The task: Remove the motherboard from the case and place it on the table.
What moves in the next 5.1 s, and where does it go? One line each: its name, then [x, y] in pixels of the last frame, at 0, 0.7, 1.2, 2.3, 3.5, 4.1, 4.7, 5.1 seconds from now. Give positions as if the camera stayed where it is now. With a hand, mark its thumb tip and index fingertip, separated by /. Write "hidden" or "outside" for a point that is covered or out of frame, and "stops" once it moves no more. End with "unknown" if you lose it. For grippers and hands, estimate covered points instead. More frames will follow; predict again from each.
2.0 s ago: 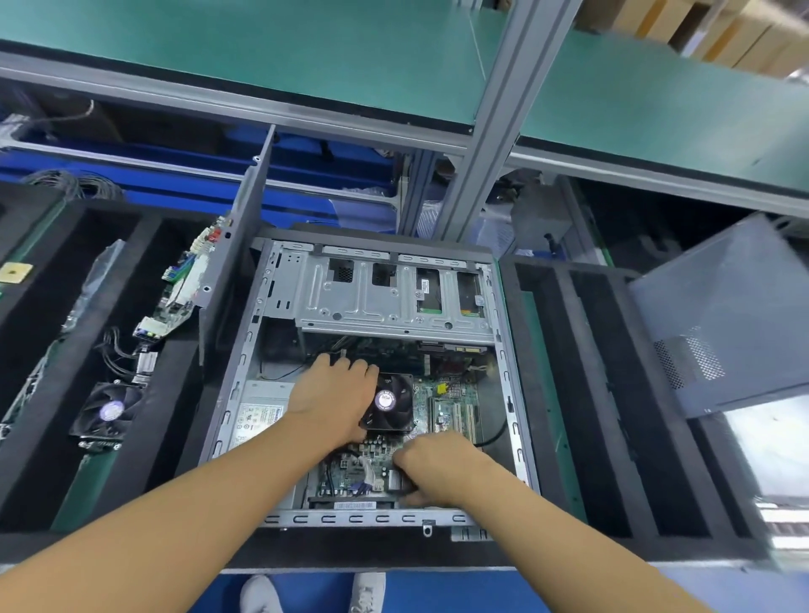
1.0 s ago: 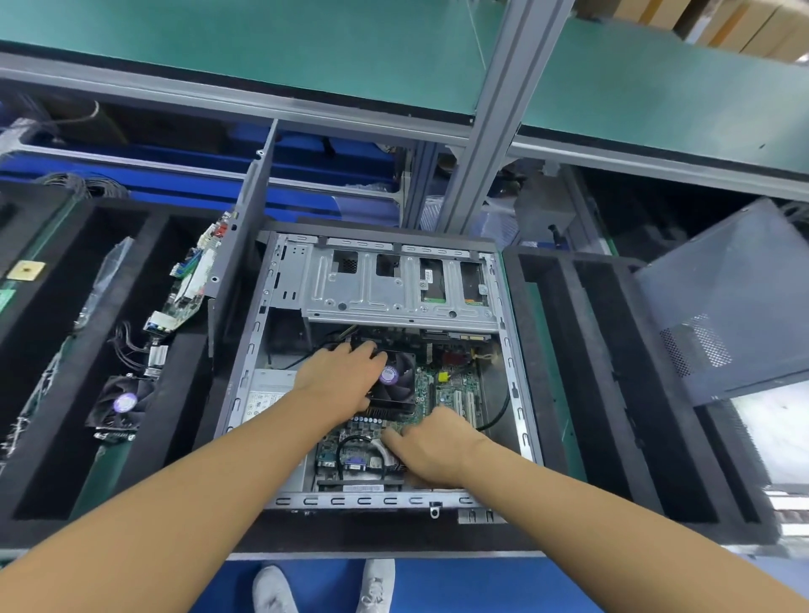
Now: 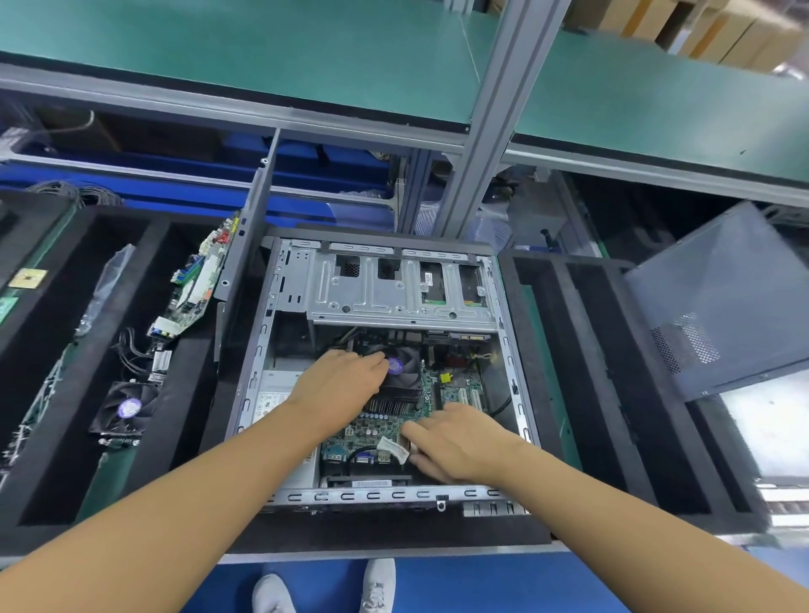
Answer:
green motherboard with CPU fan: [402, 399] [398, 395] [398, 392] [396, 381] [404, 400] [416, 415] [432, 415] [417, 409]
black cable with orange connector: [502, 407] [502, 407] hidden hidden hidden hidden [500, 405] [485, 357]
left hand: [370, 378]/[388, 356] [382, 453]/[385, 436] [375, 453]/[373, 456] [359, 446]/[364, 386] [356, 424]/[343, 414] [434, 370]/[434, 376] [479, 427]/[474, 414] [471, 336]/[460, 344]
right hand: [410, 453]/[416, 436] [401, 454]/[407, 428] [402, 439]/[413, 420] [393, 409]/[417, 396] [398, 424]/[421, 431] [399, 424]/[420, 433] [400, 431]/[418, 434] [397, 449]/[416, 423]

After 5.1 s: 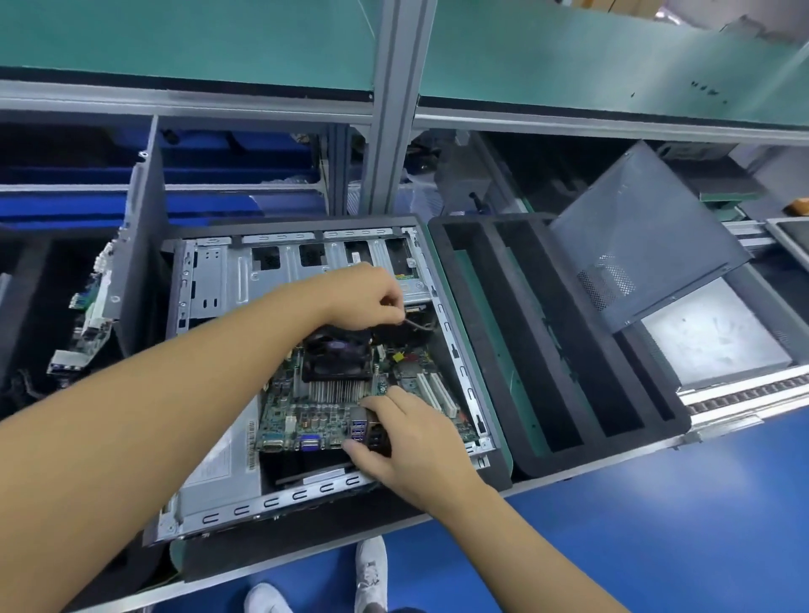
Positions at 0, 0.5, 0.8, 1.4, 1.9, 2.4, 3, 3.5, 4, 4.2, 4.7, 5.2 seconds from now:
green motherboard with CPU fan: [359, 392] [346, 395] [337, 379] [319, 394] [285, 344] [354, 306] [766, 300] [745, 300] [660, 330] [643, 344] [608, 374] [597, 374]
black cable with orange connector: [418, 327] [397, 331] [396, 329] [376, 312] hidden hidden hidden hidden hidden hidden [413, 290] hidden
left hand: [404, 309]/[394, 319] [366, 316]/[370, 314] [352, 316]/[358, 324] [309, 291]/[323, 304] [259, 264]/[274, 276] [296, 247]/[301, 271] [439, 200]/[444, 208] [529, 216]/[518, 245] [500, 259]/[492, 279] [482, 271]/[478, 271] [485, 270]/[475, 227] [509, 316]/[515, 278]
right hand: [343, 436]/[361, 405] [332, 415]/[363, 411] [331, 379]/[361, 387] [342, 387]/[376, 402] [383, 301]/[415, 333] [489, 228]/[498, 279] [688, 285]/[687, 306] [677, 375]/[696, 349] [627, 400]/[642, 385] [618, 409]/[631, 396] [595, 433]/[605, 425] [591, 435]/[600, 425]

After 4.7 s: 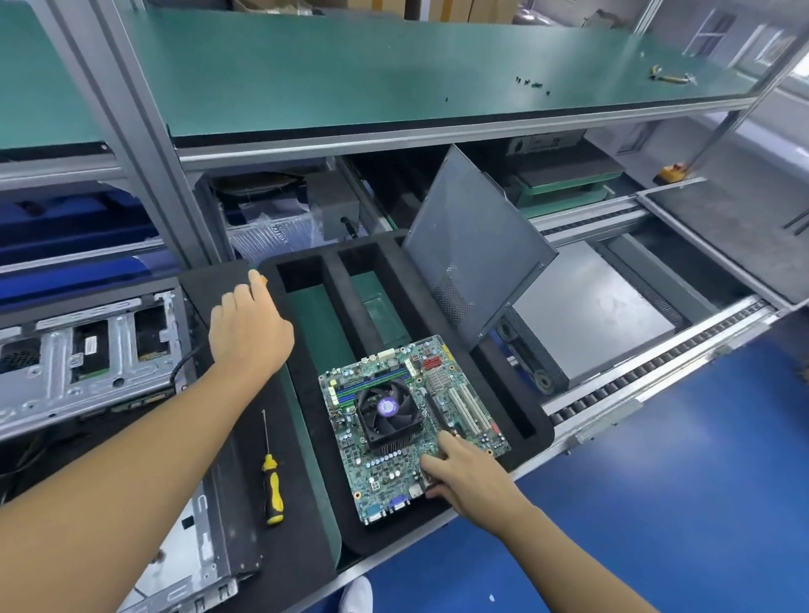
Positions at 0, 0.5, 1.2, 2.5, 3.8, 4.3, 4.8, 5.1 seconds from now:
green motherboard with CPU fan: [407, 422] [411, 418] [381, 423] [219, 487] stops
open metal computer case: [78, 442] [78, 442] [78, 442] [80, 478] [79, 366] [5, 336] [7, 338] [5, 345]
black cable with orange connector: [183, 364] hidden hidden [191, 490] [167, 302] hidden hidden hidden
left hand: [273, 321]/[249, 274] [322, 364]/[324, 319] [327, 381]/[340, 388] outside outside [42, 490]/[72, 488] outside outside
right hand: [428, 484]/[436, 472] [437, 481]/[442, 468] [397, 437]/[412, 451] [208, 435]/[211, 426] [27, 198]/outside outside [2, 207]/outside outside

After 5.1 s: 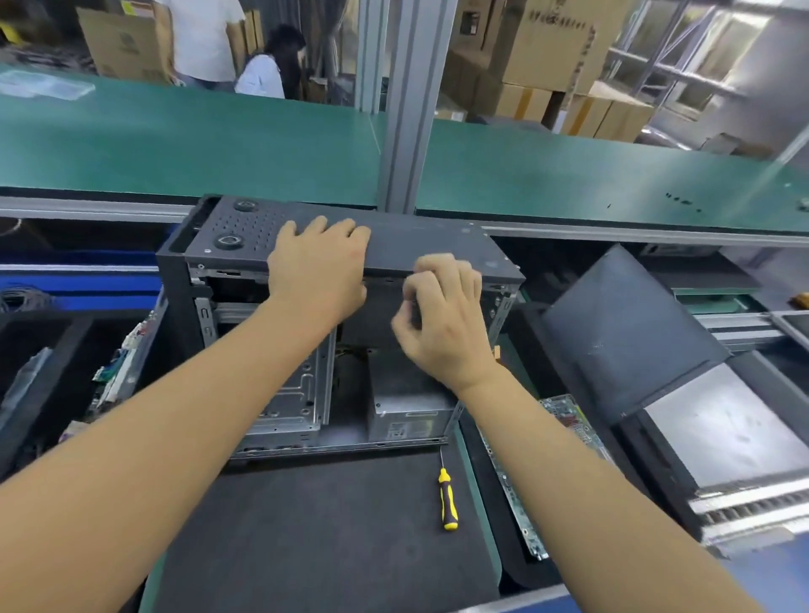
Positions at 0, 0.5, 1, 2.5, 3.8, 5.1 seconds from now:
open metal computer case: [348, 335] [348, 337] [351, 334] [348, 266] [339, 300] [344, 283]
black cable with orange connector: hidden [447, 328] [444, 330] [291, 221] [260, 361] hidden
left hand: [355, 282]/[356, 238] [355, 276]/[365, 228] [355, 274]/[386, 225] [216, 291]/[215, 256] [232, 344]/[233, 338] [477, 447]/[484, 450]
right hand: [410, 302]/[411, 290] [397, 443]/[393, 447] [392, 447]/[400, 437] [460, 286]/[470, 245] [426, 362]/[428, 330] [614, 508]/[613, 506]

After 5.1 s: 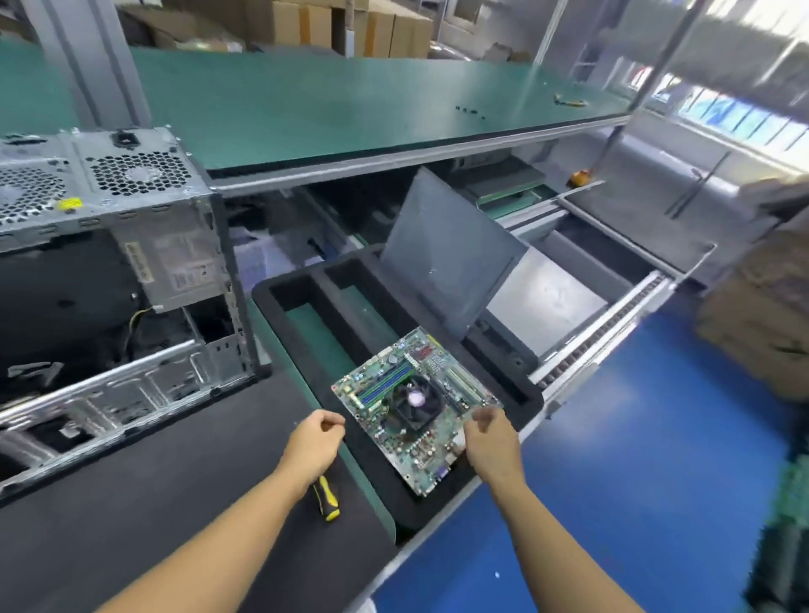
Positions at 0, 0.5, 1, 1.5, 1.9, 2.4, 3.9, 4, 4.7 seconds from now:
green motherboard with CPU fan: [417, 407] [426, 399] [413, 407] [309, 539] outside outside [162, 567] [158, 567] [167, 570]
left hand: [337, 423]/[345, 423] [362, 410]/[354, 408] [311, 423]/[309, 423] [158, 515]/[163, 518] outside/[38, 575] outside [3, 546]/[41, 526] [3, 572]/[26, 560] [43, 538]/[48, 546]
right hand: [470, 421]/[469, 418] [446, 444]/[463, 436] [433, 423]/[460, 429] [356, 522]/[386, 529] outside/[205, 602] outside/[215, 608] outside outside [174, 470]/[193, 486]

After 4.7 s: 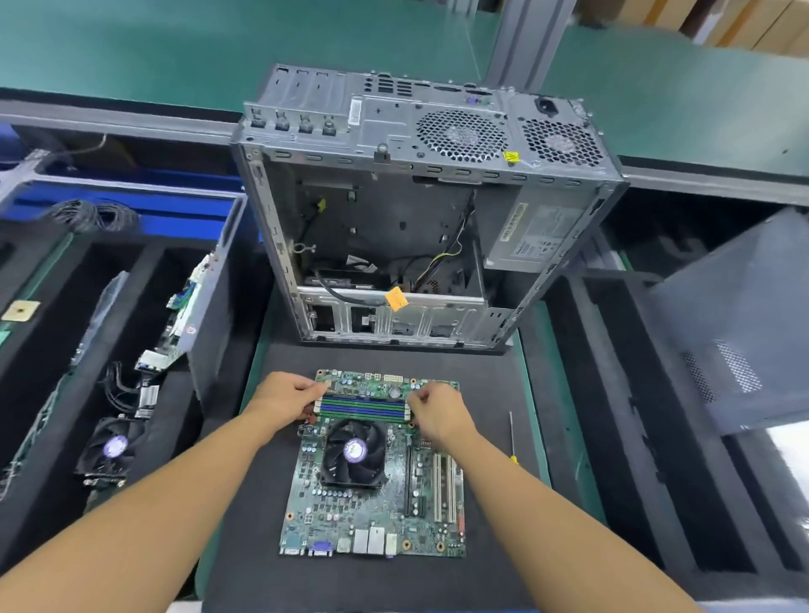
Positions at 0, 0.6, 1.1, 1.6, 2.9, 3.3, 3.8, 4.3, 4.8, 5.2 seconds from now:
green RAM stick: [363, 399] [363, 399] [363, 399] [363, 399] [353, 396] [362, 380] [475, 401] [547, 398] [548, 398] [548, 407]
left hand: [327, 385]/[325, 392] [318, 387]/[321, 398] [312, 383]/[310, 406] [316, 390]/[318, 399] [330, 390]/[334, 393] [332, 374]/[341, 371] [419, 378]/[422, 385] [461, 383]/[471, 398] [419, 389]/[420, 400] [366, 499]/[390, 420]

